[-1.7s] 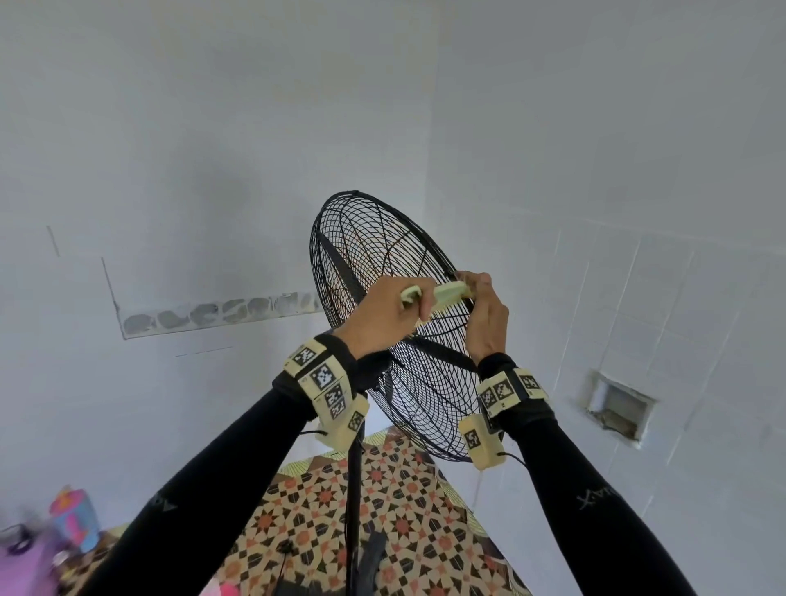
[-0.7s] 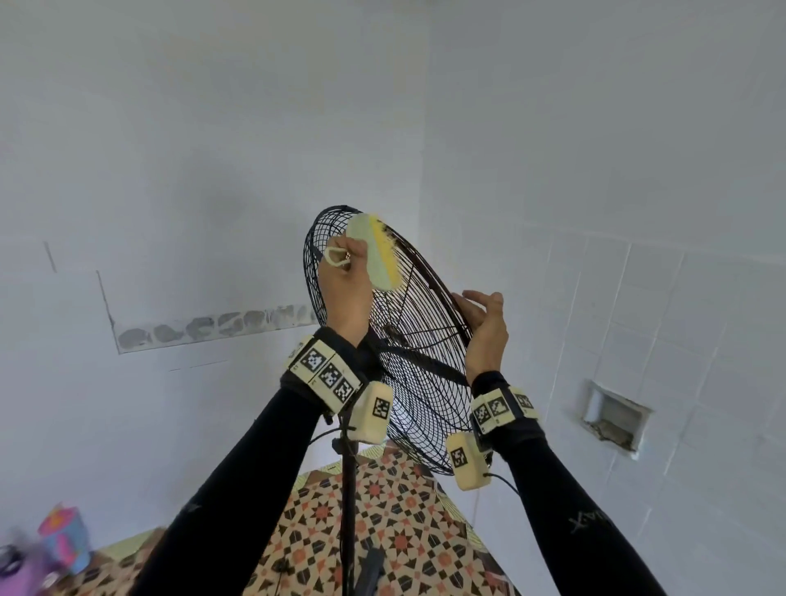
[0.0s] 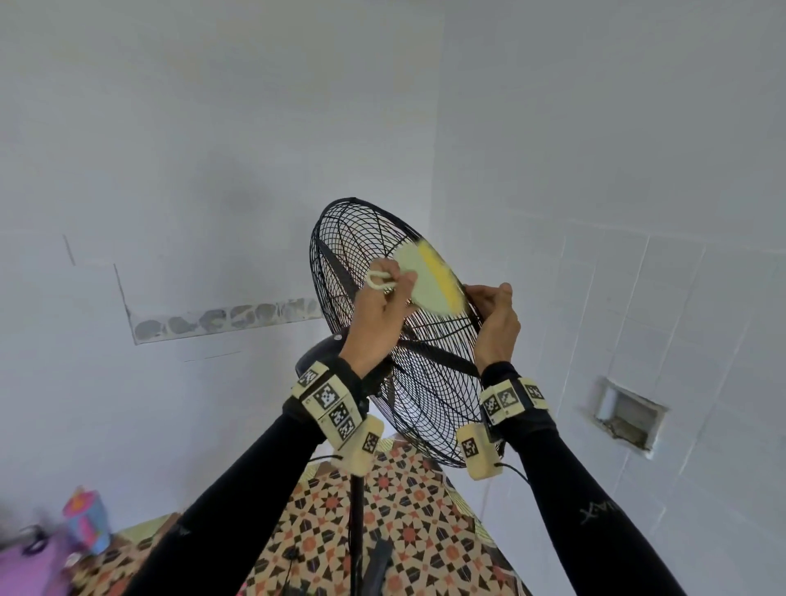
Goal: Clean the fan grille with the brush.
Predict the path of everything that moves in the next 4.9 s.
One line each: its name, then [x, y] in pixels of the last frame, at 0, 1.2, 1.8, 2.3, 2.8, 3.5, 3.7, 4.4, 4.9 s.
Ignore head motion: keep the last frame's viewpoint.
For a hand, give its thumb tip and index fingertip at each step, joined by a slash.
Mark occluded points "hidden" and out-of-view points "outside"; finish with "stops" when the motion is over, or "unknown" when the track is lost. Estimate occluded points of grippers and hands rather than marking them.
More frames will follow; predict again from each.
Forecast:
pale green brush with yellow bristles: [426, 278] [386, 237] [376, 230] [365, 254] [369, 265] [369, 298] [360, 279] [369, 317] [358, 291]
black pedestal fan: [399, 337] [383, 328] [375, 319] stops
left hand: [408, 275]/[400, 281] [373, 243]/[366, 250] [364, 249]/[358, 256] [359, 273]/[354, 243] [361, 291]/[356, 256] [350, 311]/[353, 300] [351, 311]/[339, 269] [354, 340]/[357, 298] [344, 314]/[344, 305]
right hand: [510, 287]/[467, 293] [417, 294]/[452, 264] [404, 277]/[455, 259] stops

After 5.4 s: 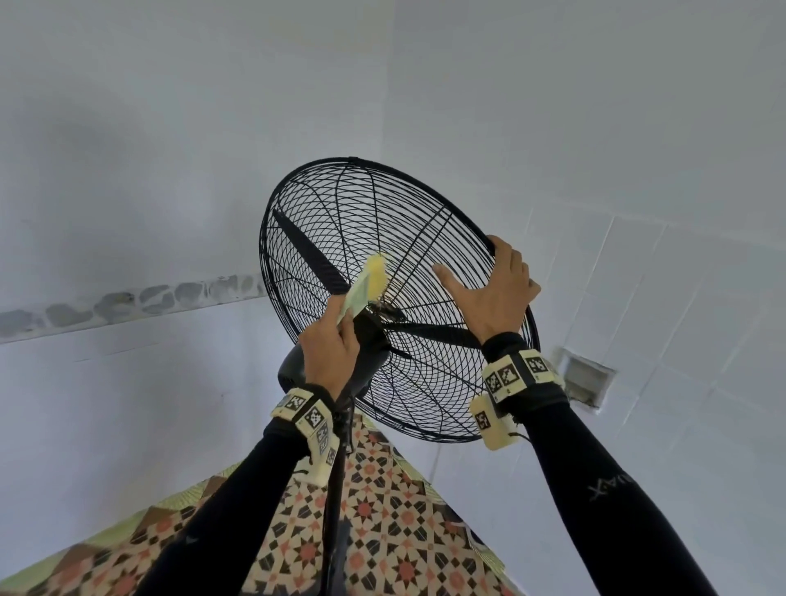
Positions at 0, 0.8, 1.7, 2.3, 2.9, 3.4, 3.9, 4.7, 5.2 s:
pale green brush with yellow bristles: [366, 286] [379, 299] [359, 303] [361, 297] [370, 291] [332, 253] [362, 268] [344, 243] [352, 238]
left hand: [350, 310]/[349, 301] [360, 316]/[360, 307] [348, 322]/[344, 313] [345, 314]/[342, 301] [353, 306]/[352, 291] [323, 276]/[321, 267] [352, 291]/[350, 277] [337, 266]/[328, 233] [346, 259]/[340, 227]

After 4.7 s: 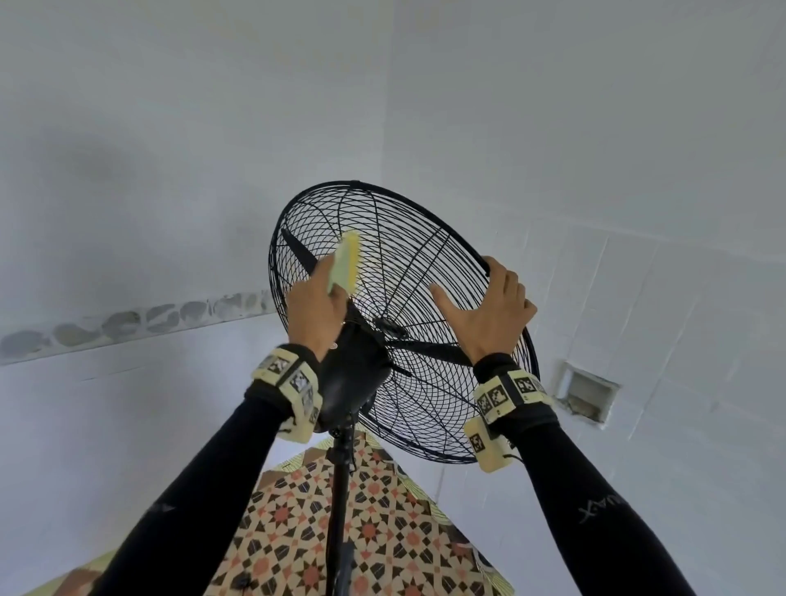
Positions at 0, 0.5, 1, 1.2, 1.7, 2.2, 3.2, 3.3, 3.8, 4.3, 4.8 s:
pale green brush with yellow bristles: [346, 263] [354, 258] [364, 238] [371, 253] [359, 236] [355, 203] [403, 212] [391, 198] [412, 201] [405, 198] [413, 238]
black pedestal fan: [397, 327] [400, 328] [417, 331] [421, 333] [430, 334] [428, 333] [434, 339] [431, 339] [433, 339] [437, 341] [403, 330]
left hand: [339, 285]/[330, 253] [348, 278]/[342, 248] [362, 262]/[354, 230] [359, 270]/[353, 239] [351, 248]/[345, 215] [344, 219]/[342, 184] [393, 212]/[405, 183] [382, 186]/[394, 156] [403, 186]/[415, 161] [391, 200]/[404, 170] [366, 172]/[376, 165]
right hand: [437, 283]/[484, 263] [437, 284]/[486, 265] [443, 287]/[489, 267] [438, 286]/[483, 266] [438, 290]/[479, 267] [439, 289]/[480, 267] [446, 291]/[486, 269] [441, 289]/[480, 267] [441, 290]/[480, 268] [441, 293]/[479, 267] [430, 230]/[439, 233]

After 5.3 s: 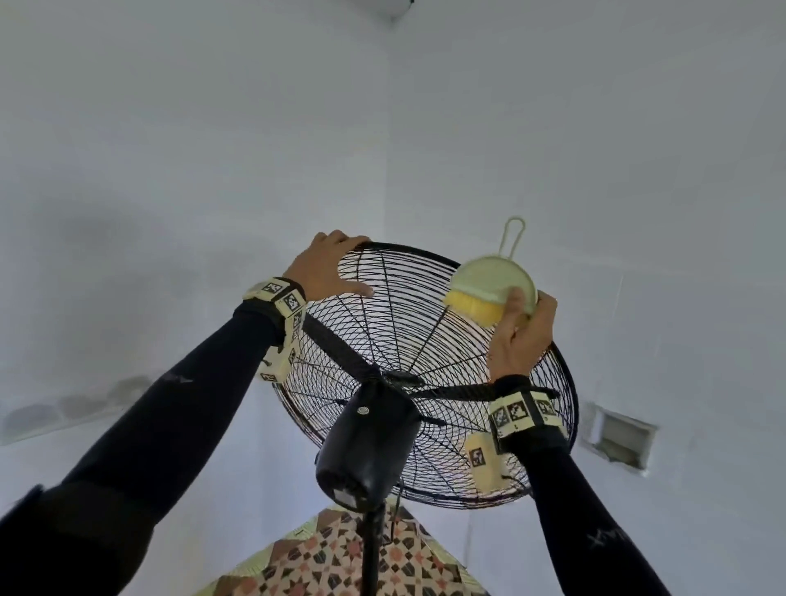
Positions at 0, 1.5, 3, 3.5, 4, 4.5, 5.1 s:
pale green brush with yellow bristles: [490, 288] [400, 260] [383, 370] [394, 352] [390, 345] [373, 371] [383, 380]
black pedestal fan: [411, 376] [357, 371] [366, 361] stops
left hand: [376, 291]/[366, 240] [373, 314]/[345, 254] [354, 253]/[346, 251] [352, 253]/[344, 250] [353, 252]/[347, 249] [347, 253]/[342, 249] [353, 254]/[349, 250]
right hand: [521, 291]/[522, 296] [405, 252]/[414, 230] [401, 397]/[394, 386] [403, 380]/[400, 375] [397, 362]/[397, 362] [396, 397]/[373, 380] [410, 400]/[373, 387]

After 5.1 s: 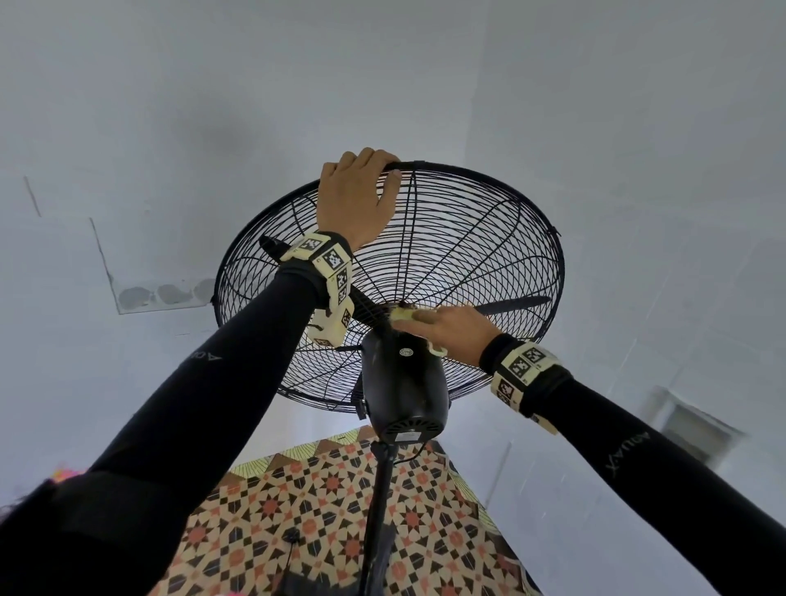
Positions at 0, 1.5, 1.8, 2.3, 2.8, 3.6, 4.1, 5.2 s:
pale green brush with yellow bristles: [410, 316] [506, 254] [538, 241] [527, 264] [413, 237] [462, 187] [407, 148] [399, 129]
black pedestal fan: [391, 292] [445, 347] [429, 343] [443, 351] [391, 394] [388, 394] [399, 377] [374, 385]
left hand: [390, 170]/[389, 167] [484, 301]/[435, 227] [608, 379]/[483, 299] [583, 371]/[481, 295] [342, 351]/[334, 245] [283, 310]/[311, 237] [387, 292]/[317, 217] [335, 286]/[302, 216]
right hand: [435, 341]/[398, 320] [530, 200]/[547, 259] [567, 185]/[550, 224] [560, 219]/[549, 237] [441, 209]/[437, 217] [473, 174]/[473, 167] [417, 146]/[422, 159] [414, 143]/[411, 123]

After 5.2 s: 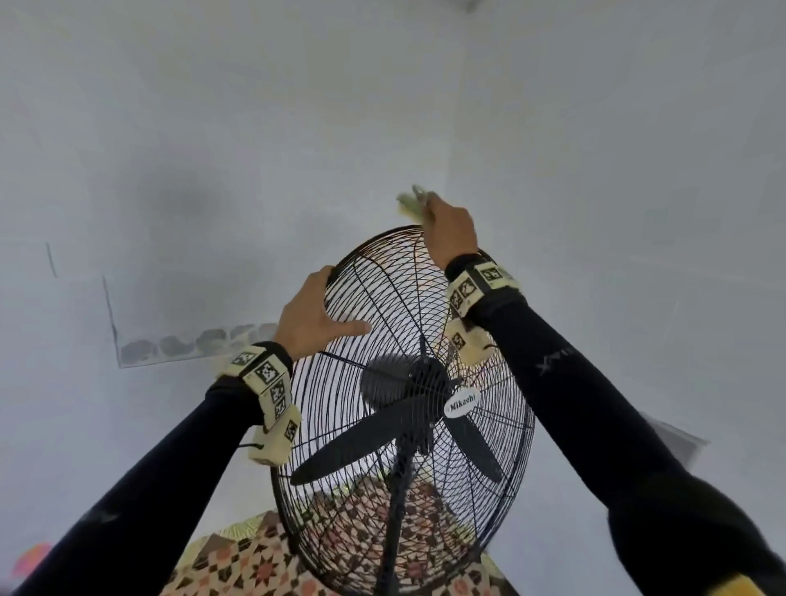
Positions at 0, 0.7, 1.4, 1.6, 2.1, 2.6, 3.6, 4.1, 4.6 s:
pale green brush with yellow bristles: [414, 205] [379, 246] [412, 248] [416, 228] [451, 231] [420, 247] [464, 255] [462, 262] [433, 274]
black pedestal fan: [408, 406] [403, 407] [425, 407] [428, 412] stops
left hand: [376, 326]/[341, 272] [375, 328]/[333, 270] [398, 335]/[346, 267] stops
right hand: [426, 216]/[422, 201] [399, 259]/[382, 246] [421, 284]/[408, 273] [431, 250]/[422, 245] [456, 250]/[451, 240] [426, 282]/[420, 278] [473, 262]/[474, 238] [465, 272]/[471, 253] [444, 295]/[442, 274]

